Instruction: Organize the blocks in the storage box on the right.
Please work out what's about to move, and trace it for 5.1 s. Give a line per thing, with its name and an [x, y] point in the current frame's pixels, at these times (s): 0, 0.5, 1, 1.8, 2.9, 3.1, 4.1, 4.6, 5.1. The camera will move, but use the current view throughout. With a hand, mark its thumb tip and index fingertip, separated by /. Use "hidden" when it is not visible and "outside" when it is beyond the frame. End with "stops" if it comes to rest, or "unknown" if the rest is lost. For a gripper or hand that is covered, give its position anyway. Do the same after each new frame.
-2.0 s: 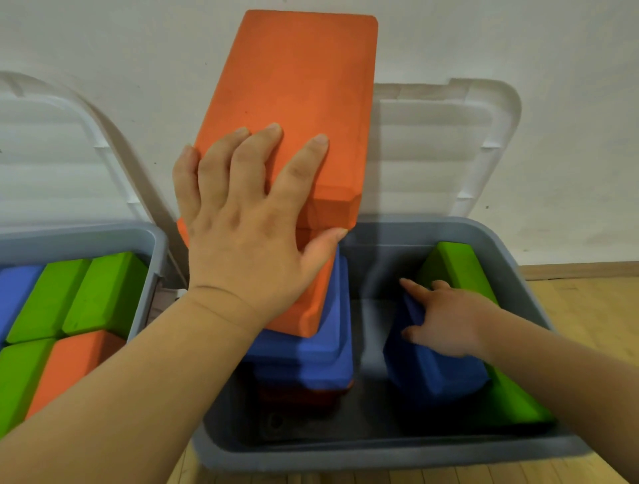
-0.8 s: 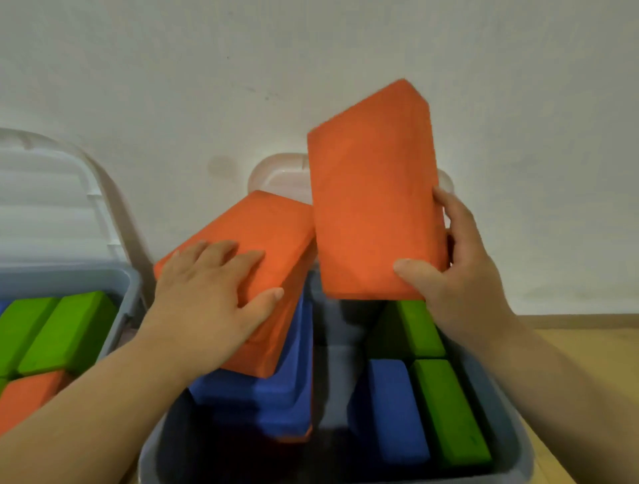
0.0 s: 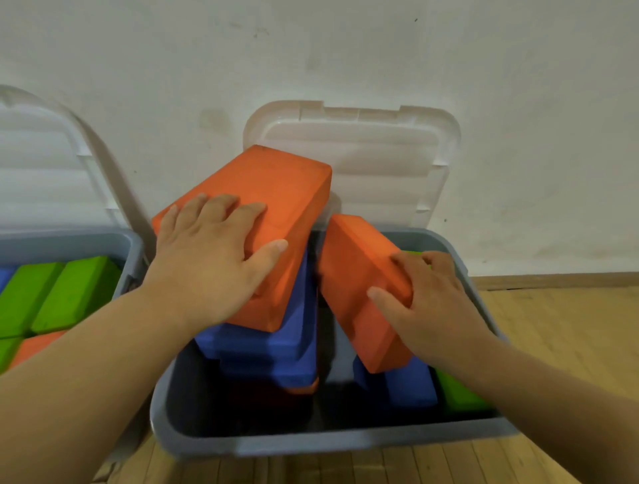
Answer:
orange foam block: [364, 291] [372, 346] [350, 381] [354, 369] stops
orange foam block: [260, 205] [258, 208] [251, 205] [359, 190] [376, 231] [383, 231] [359, 282] [392, 294] [392, 294]
orange foam block: [268, 299] [268, 299] [268, 299] [275, 242] [264, 251] [264, 248] [253, 243] [360, 233] [390, 228]
left hand: [282, 239]/[259, 203] [282, 240]/[260, 202] [279, 243]/[259, 203] [320, 273]/[288, 200] [305, 273]/[272, 229] [306, 274]/[273, 230] [296, 280]/[264, 222] [369, 235]/[349, 176] [384, 236]/[382, 187]
right hand: [372, 290]/[389, 251] [353, 282]/[353, 252] [309, 331]/[319, 293] [398, 226]/[409, 148] [379, 269]/[402, 199] [396, 234]/[417, 168] [349, 282]/[353, 242] [385, 245]/[403, 184] [406, 212]/[382, 201]

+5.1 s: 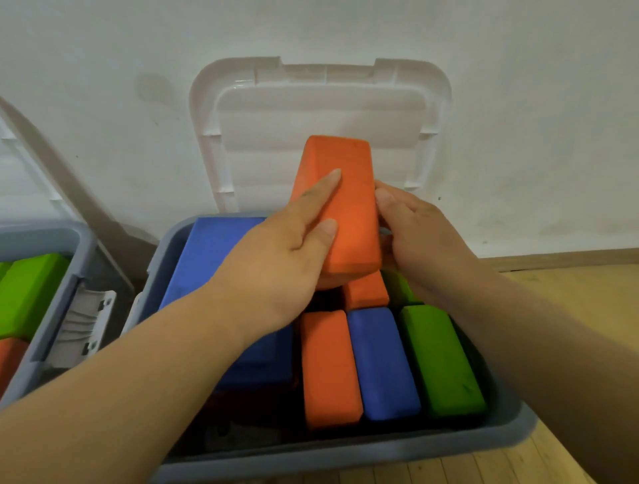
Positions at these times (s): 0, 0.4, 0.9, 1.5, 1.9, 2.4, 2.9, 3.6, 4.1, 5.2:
orange foam block: [367, 289] [367, 289] [367, 289] [355, 266] [352, 252] hidden hidden hidden hidden hidden
orange foam block: [339, 210] [344, 216] [338, 245] [322, 273] [310, 267] stops
blue foam block: [212, 259] [212, 259] [212, 259] [212, 259] [232, 287] [329, 243] [316, 294] stops
blue foam block: [260, 374] [260, 374] [260, 374] [260, 374] [260, 374] [260, 374] [248, 314] [261, 236] [387, 243] [405, 241]
orange foam block: [252, 397] [252, 397] [252, 397] [252, 397] [252, 397] [252, 397] [252, 397] [252, 397] [252, 397] [252, 330]
left hand: [346, 219]/[342, 158] [356, 219]/[336, 152] [347, 258]/[336, 211] [312, 287]/[319, 270] [248, 279]/[223, 237] [316, 292]/[294, 224] [249, 337]/[213, 267] [241, 299]/[204, 214] [364, 351]/[360, 238] [177, 352]/[177, 287]
right hand: [379, 189]/[351, 177] [377, 185]/[356, 190] [356, 242]/[355, 214] [350, 281]/[350, 252] [308, 278]/[317, 243] [331, 220]/[351, 181] [264, 340]/[264, 287] [258, 250]/[279, 198] [382, 241]/[419, 207] [246, 326]/[280, 287]

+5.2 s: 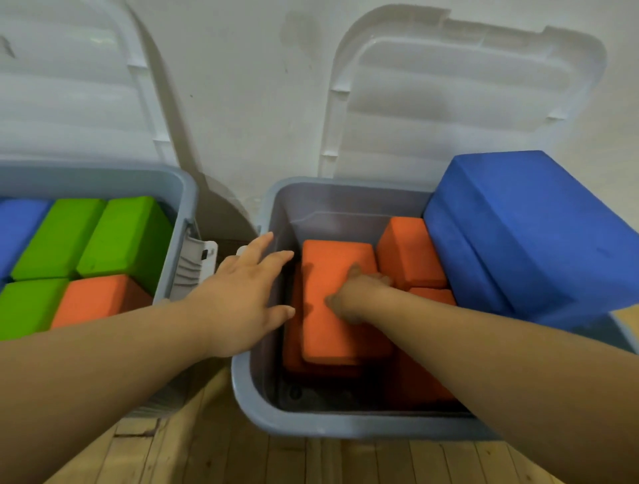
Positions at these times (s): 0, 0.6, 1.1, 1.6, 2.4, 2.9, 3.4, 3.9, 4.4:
orange foam block: [339, 299] [324, 297] [333, 178] [242, 133] [247, 137] [255, 140] [281, 172] [340, 215] [351, 315]
orange foam block: [315, 367] [315, 367] [315, 367] [324, 317] [323, 304] [351, 276] [382, 351] [391, 351] [391, 351]
left hand: [296, 309]/[291, 245] [299, 297]/[286, 225] [313, 231]/[262, 130] [260, 187]/[214, 92] [269, 186]/[222, 94] [273, 187]/[224, 97] [277, 199]/[254, 114] [368, 188]/[330, 134] [330, 279]/[324, 286]
right hand: [332, 295]/[362, 260] [328, 274]/[366, 252] [383, 173]/[386, 131] [318, 297]/[348, 291] [321, 306]/[338, 266] [363, 217]/[359, 198] [345, 286]/[353, 260] [345, 305]/[371, 201] [364, 299]/[359, 297]

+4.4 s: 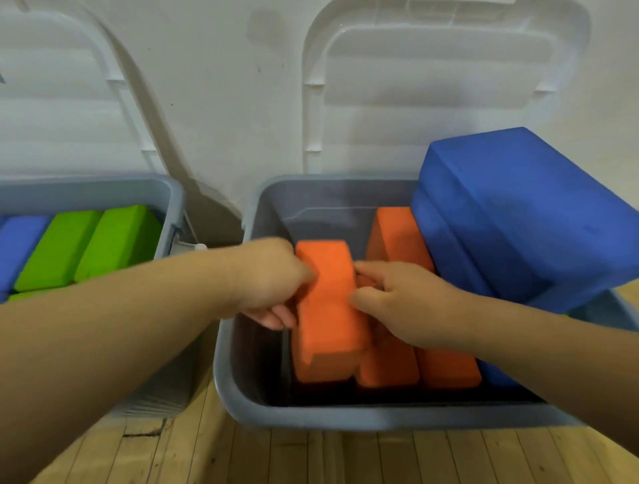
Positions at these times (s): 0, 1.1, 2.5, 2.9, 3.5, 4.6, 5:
blue foam block: [464, 254] [464, 254] [495, 243] [490, 242] [467, 240] [391, 186] [299, 132]
blue foam block: [529, 205] [484, 206] [386, 197] [377, 193] [348, 219] [334, 241] [329, 249]
orange foam block: [327, 307] [322, 326] stops
left hand: [311, 273]/[307, 281] [503, 308]/[460, 206] [446, 221]/[407, 108] [431, 183]/[400, 112] [385, 199]/[346, 162] [398, 165]/[329, 103] [305, 108]/[257, 40]
right hand: [345, 291]/[343, 290] [507, 209]/[518, 163] [436, 237]/[448, 195] [440, 228]/[453, 193] [449, 214]/[456, 193] [408, 174]/[415, 151] [344, 270]/[339, 224]

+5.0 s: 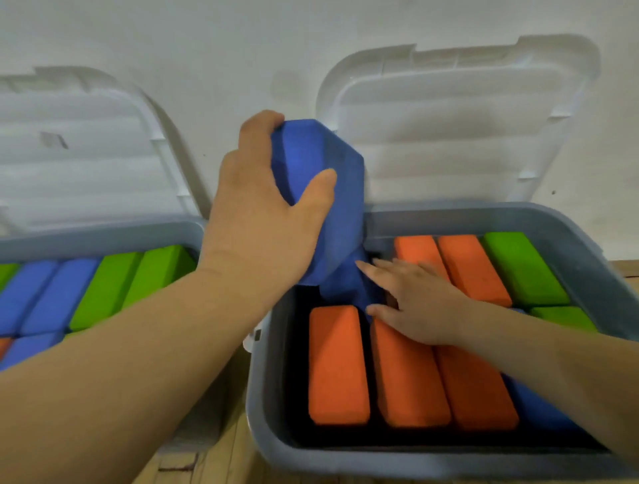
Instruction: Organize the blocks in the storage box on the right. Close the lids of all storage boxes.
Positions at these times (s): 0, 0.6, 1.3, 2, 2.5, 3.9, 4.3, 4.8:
blue foam block: [319, 200] [317, 202] [355, 228] [345, 270] [350, 262] hidden hidden hidden
blue foam block: [351, 281] [382, 268] [386, 269] [387, 268] [387, 268] hidden hidden hidden
white plastic lid: [454, 125] [454, 125] [454, 125] [454, 125] [434, 119] [382, 266] [422, 287] [429, 285]
left hand: [324, 167]/[279, 111] [324, 150]/[287, 115] [386, 199]/[349, 145] [363, 255]/[334, 232] [405, 72]/[367, 33] [202, 180]/[205, 138] [286, 286]/[266, 235] [291, 317]/[232, 294]
right hand: [367, 303]/[360, 257] [390, 292]/[404, 283] [395, 294]/[401, 277] [401, 292]/[391, 270] [478, 82]/[495, 41] [343, 144]/[324, 139] [371, 201]/[369, 179] [374, 370]/[374, 282]

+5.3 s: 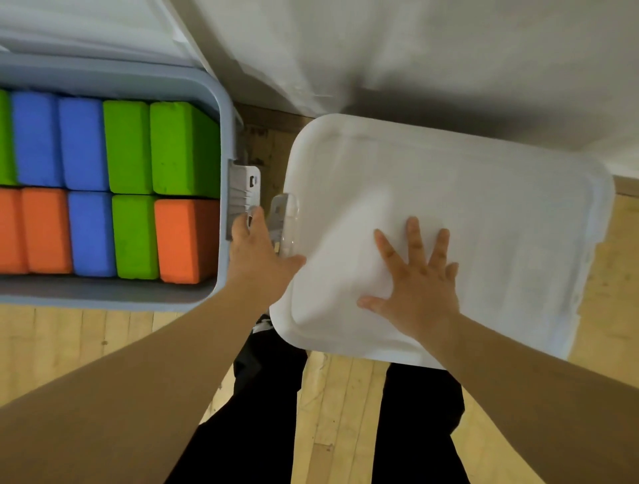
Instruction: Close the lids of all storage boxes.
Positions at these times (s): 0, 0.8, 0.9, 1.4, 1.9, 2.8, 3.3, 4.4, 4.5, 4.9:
white plastic lid: [439, 242] [452, 249] [451, 252] [407, 234] [439, 222] [452, 277] stops
white plastic lid: [90, 28] [90, 28] [90, 28] [90, 28] [90, 28] [90, 28] [160, 34] [151, 194] [154, 192] [199, 215]
left hand: [303, 257]/[258, 205] [306, 283]/[289, 217] [338, 286]/[331, 211] [479, 311]/[510, 233] [522, 305]/[559, 227] [83, 130]/outside outside outside outside outside
right hand: [358, 298]/[382, 231] [371, 291]/[393, 228] [414, 274]/[441, 220] [546, 269]/[588, 254] [591, 278]/outside [155, 65]/outside outside outside outside outside

